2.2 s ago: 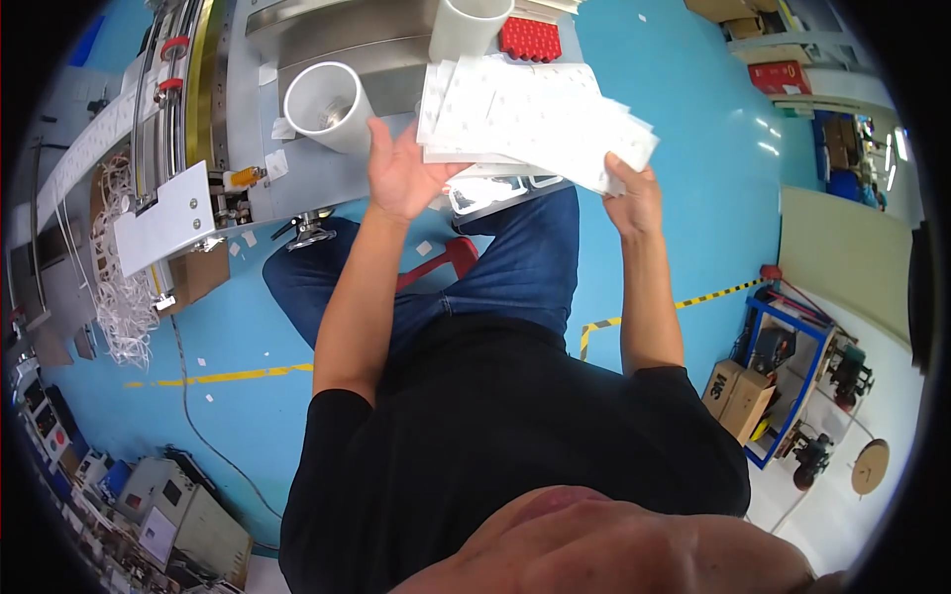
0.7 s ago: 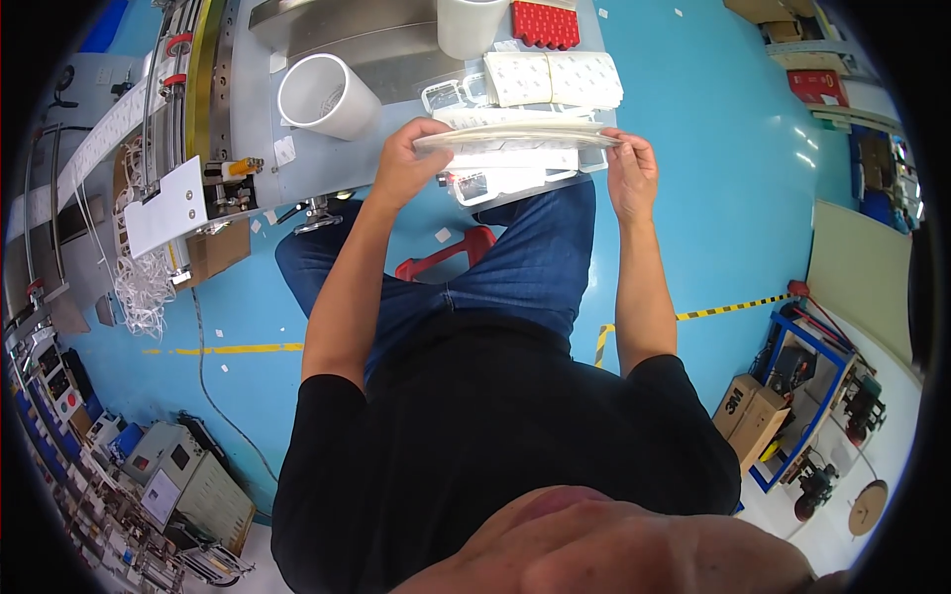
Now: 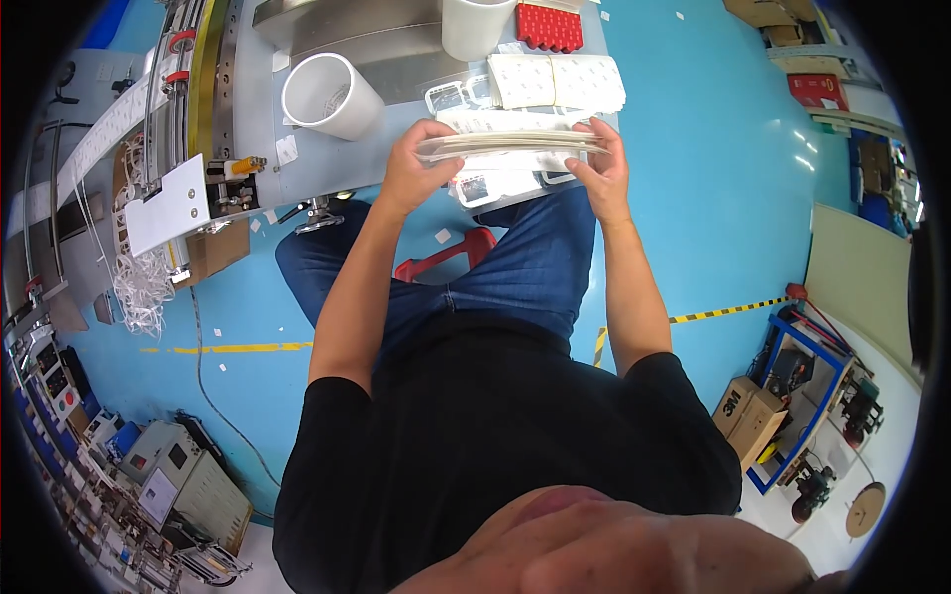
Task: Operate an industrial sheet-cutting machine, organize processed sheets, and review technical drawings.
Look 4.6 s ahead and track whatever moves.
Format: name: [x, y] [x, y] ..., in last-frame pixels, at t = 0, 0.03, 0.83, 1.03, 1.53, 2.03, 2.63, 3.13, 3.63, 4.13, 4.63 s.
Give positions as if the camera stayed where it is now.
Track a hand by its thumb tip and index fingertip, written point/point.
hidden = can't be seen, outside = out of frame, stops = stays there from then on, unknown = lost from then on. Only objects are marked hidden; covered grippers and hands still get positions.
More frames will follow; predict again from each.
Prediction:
right hand: [576, 160]/[597, 118] [577, 160]/[596, 121] [613, 149]/[606, 140] [613, 146]/[605, 140] [605, 150]/[596, 141] [578, 193]/[595, 138] [573, 150]/[598, 105] [569, 152]/[590, 102] [566, 151]/[583, 107] [567, 140]/[576, 122] [566, 146]/[586, 118]

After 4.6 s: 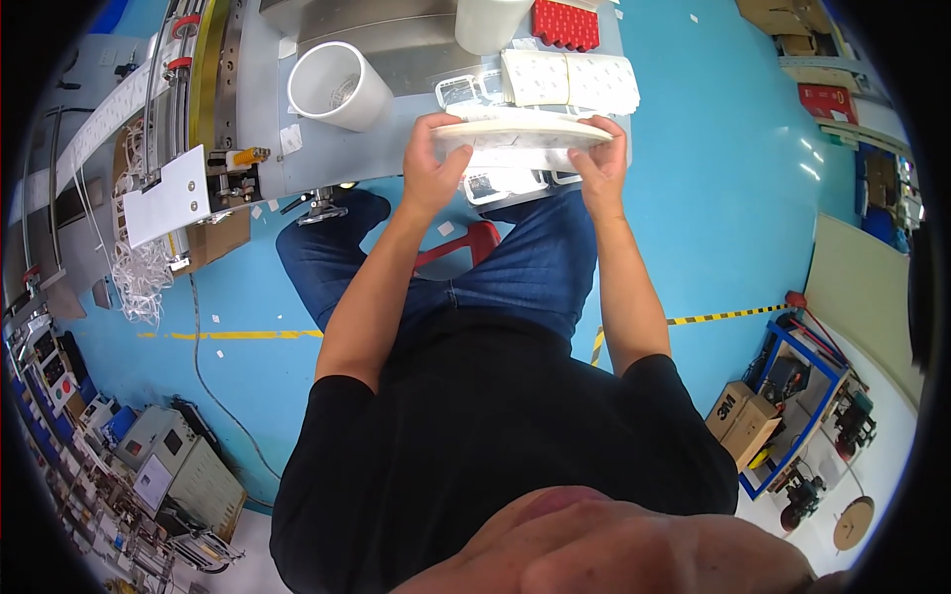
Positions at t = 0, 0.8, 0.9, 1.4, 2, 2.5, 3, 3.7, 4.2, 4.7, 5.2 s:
left hand: [465, 145]/[455, 123] [469, 122]/[463, 106] [469, 128]/[464, 111] [476, 121]/[483, 97] [462, 132]/[448, 126] [470, 130]/[466, 133] [487, 136]/[478, 126] [487, 154]/[477, 115] [494, 157]/[489, 111] [496, 162]/[465, 102] [482, 165]/[455, 106]
right hand: [579, 147]/[600, 120] [599, 140]/[622, 107] [597, 146]/[619, 110] [596, 135]/[596, 109] [571, 149]/[579, 142] [571, 150]/[579, 143] [571, 153]/[579, 143] [575, 162]/[600, 130] [571, 163]/[601, 114] [563, 167]/[610, 117] [572, 168]/[613, 117]

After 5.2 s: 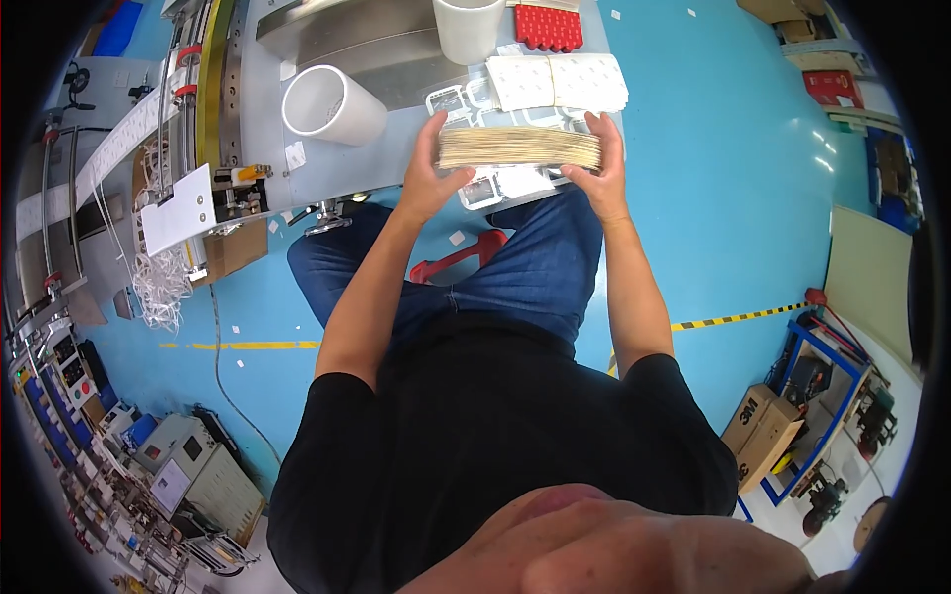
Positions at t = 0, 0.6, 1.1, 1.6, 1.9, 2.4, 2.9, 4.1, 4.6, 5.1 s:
left hand: [473, 171]/[444, 116] [436, 166]/[435, 159] [444, 172]/[441, 159] [451, 181]/[443, 170] [457, 179]/[448, 163] [466, 177]/[463, 167] [470, 167]/[441, 137] [477, 166]/[453, 113] [479, 160]/[456, 109] [479, 163]/[456, 104]
right hand: [562, 168]/[600, 114] [563, 166]/[585, 122] [563, 163]/[587, 120] [564, 163]/[586, 120] [564, 162]/[589, 119] [563, 162]/[590, 118] [565, 163]/[594, 121] [604, 171]/[600, 169] stops

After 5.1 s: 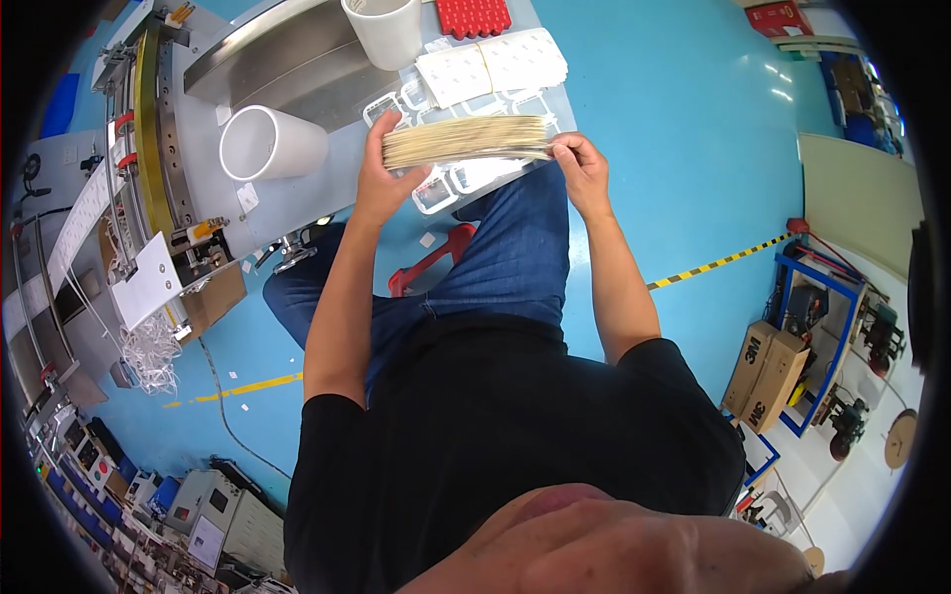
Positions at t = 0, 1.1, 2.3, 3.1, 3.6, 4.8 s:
left hand: [427, 166]/[392, 112] [429, 165]/[384, 111] [420, 165]/[397, 123] [420, 164]/[385, 119] [416, 155]/[408, 140] [411, 166]/[397, 156]
right hand: [558, 147]/[553, 146] [548, 143]/[548, 141] [518, 140]/[533, 92] [520, 144]/[542, 110] [512, 158]/[533, 106] [512, 160]/[539, 104]

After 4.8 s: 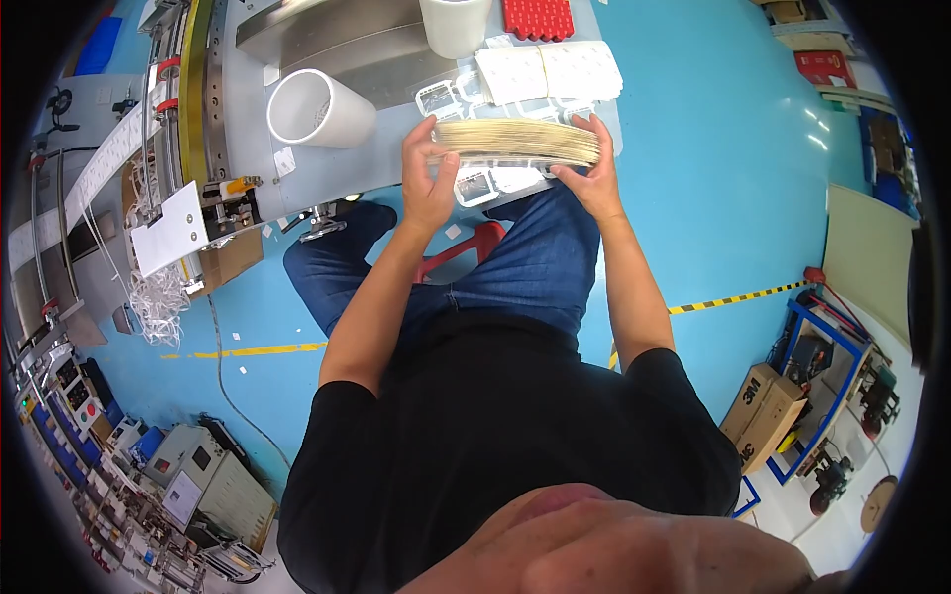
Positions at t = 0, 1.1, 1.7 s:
left hand: [458, 157]/[446, 144] [475, 158]/[455, 108] [478, 151]/[458, 99]
right hand: [556, 167]/[591, 117] [555, 148]/[563, 117] [527, 144]/[520, 141]

